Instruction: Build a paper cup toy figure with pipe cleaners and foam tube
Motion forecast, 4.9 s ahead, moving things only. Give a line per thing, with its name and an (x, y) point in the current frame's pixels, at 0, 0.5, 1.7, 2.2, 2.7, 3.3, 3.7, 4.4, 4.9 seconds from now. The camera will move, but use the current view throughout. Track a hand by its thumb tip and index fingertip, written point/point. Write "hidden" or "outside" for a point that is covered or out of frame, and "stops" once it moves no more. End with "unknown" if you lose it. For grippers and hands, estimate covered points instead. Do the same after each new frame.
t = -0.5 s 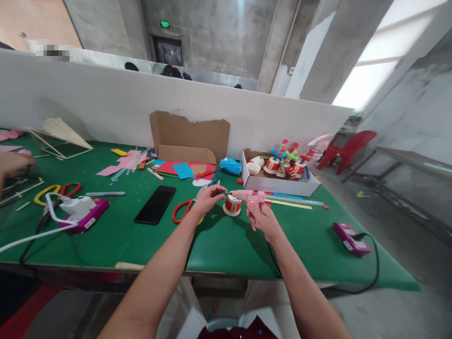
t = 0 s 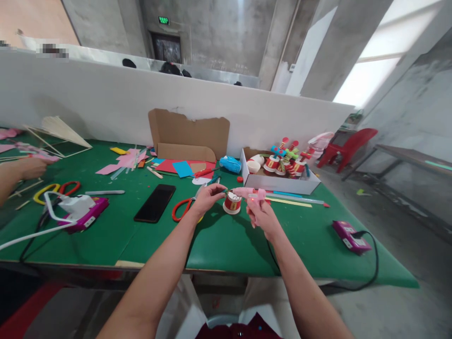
pink hot glue gun: (252, 195) (257, 199) (297, 216) stops
teal coiled pipe cleaner: (224, 191) (223, 190) (215, 188) (217, 192) stops
left hand: (228, 195)/(227, 190) (224, 191)/(224, 187) (217, 185)/(217, 181) (221, 193)/(224, 191) (222, 195)/(225, 193) stops
right hand: (247, 198)/(248, 206) (252, 201)/(249, 210) (234, 200)/(243, 186) (231, 197)/(233, 186) (228, 201)/(230, 187) stops

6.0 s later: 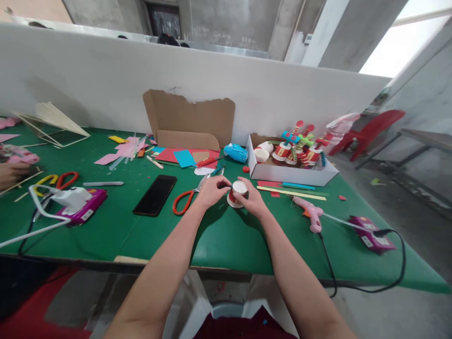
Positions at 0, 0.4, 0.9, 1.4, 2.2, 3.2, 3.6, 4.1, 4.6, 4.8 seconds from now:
red and white paper cup: (238, 193) (238, 193) (239, 194) (238, 194) (239, 193) (238, 195) (238, 195) (242, 194) (260, 201) (260, 201)
teal coiled pipe cleaner: (224, 185) (224, 186) (224, 185) (224, 185) (224, 186) (227, 196) stops
left hand: (230, 188)/(232, 187) (228, 188)/(232, 186) (229, 188)/(232, 186) (229, 187)/(233, 186) (229, 187)/(233, 185) (209, 171)/(212, 174) (204, 169)/(206, 172) (208, 168)/(210, 171) (216, 172)/(216, 172) (222, 167)/(221, 168)
right hand: (234, 194)/(235, 177) (233, 194)/(235, 177) (233, 193)/(235, 177) (234, 193)/(235, 176) (234, 193)/(236, 178) (246, 182)/(243, 172) (260, 179)/(255, 185) (233, 195)/(239, 182) (252, 182)/(253, 177) (255, 182)/(254, 180)

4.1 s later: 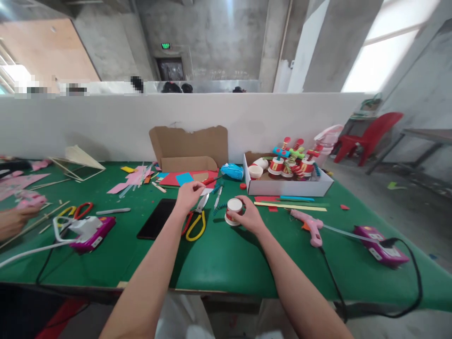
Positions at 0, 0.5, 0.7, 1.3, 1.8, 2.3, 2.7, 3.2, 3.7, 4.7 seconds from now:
teal coiled pipe cleaner: (215, 190) (215, 190) (220, 181) (233, 206) (233, 206) (233, 206) (234, 207) (236, 206) (240, 204) (261, 230)
left hand: (204, 188)/(206, 190) (214, 190)/(214, 191) (217, 186)/(217, 187) (232, 209)/(232, 206) (230, 209)/(229, 207) (228, 209)/(225, 207) (230, 210)/(227, 208) (229, 210)/(225, 207) (246, 206)/(249, 205) (266, 236)/(265, 229)
right hand: (228, 212)/(234, 199) (244, 198)/(246, 193) (246, 198)/(246, 196) (242, 206)/(240, 200) (243, 206)/(242, 202) (251, 200)/(251, 198) (245, 206)/(244, 201) (251, 201)/(250, 199) (251, 201)/(250, 199) (323, 222)/(318, 225)

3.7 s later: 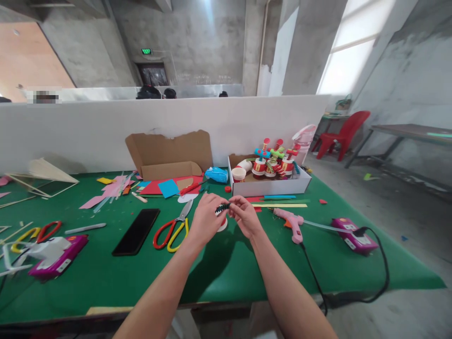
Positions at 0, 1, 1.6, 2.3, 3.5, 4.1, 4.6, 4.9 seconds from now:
pink hot glue gun: (292, 221) (292, 221) (294, 223) (290, 218) (277, 229) stops
teal coiled pipe cleaner: (222, 207) (243, 232) (242, 235) (241, 233) (239, 229) stops
left hand: (227, 208)/(230, 207) (247, 237)/(247, 230) (248, 237)/(249, 234) (248, 237)/(247, 232) (245, 234)/(244, 227) stops
right hand: (230, 204)/(231, 202) (302, 217)/(299, 220) (293, 225)/(300, 237) (285, 221)/(282, 218) (274, 234)/(279, 252) stops

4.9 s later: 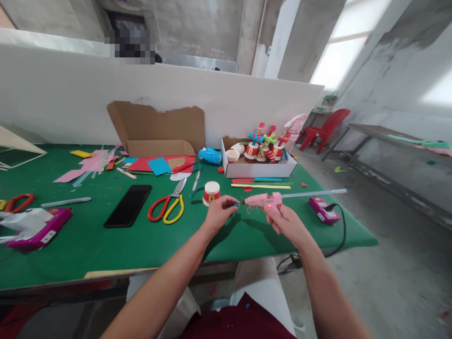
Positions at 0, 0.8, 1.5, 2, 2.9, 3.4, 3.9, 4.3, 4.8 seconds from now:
pink hot glue gun: (268, 202) (268, 202) (272, 202) (284, 199) stops
teal coiled pipe cleaner: (234, 203) (234, 204) (236, 207) (239, 207) (235, 203) (236, 188) (238, 184) (233, 184) (228, 189)
left hand: (239, 208)/(238, 203) (241, 208)/(237, 203) (237, 204)/(235, 199) (236, 202)/(234, 198) (233, 202)/(231, 190) (204, 178)/(204, 175) (208, 182)/(207, 175) (215, 195)/(211, 181) (214, 193)/(212, 184)
right hand: (264, 206)/(270, 220) (264, 206)/(269, 219) (269, 204)/(265, 214) (279, 202)/(282, 211) (240, 199)/(235, 199) (229, 187)/(226, 184) (230, 181)/(228, 179) (225, 184)/(224, 182) (222, 190)/(220, 186)

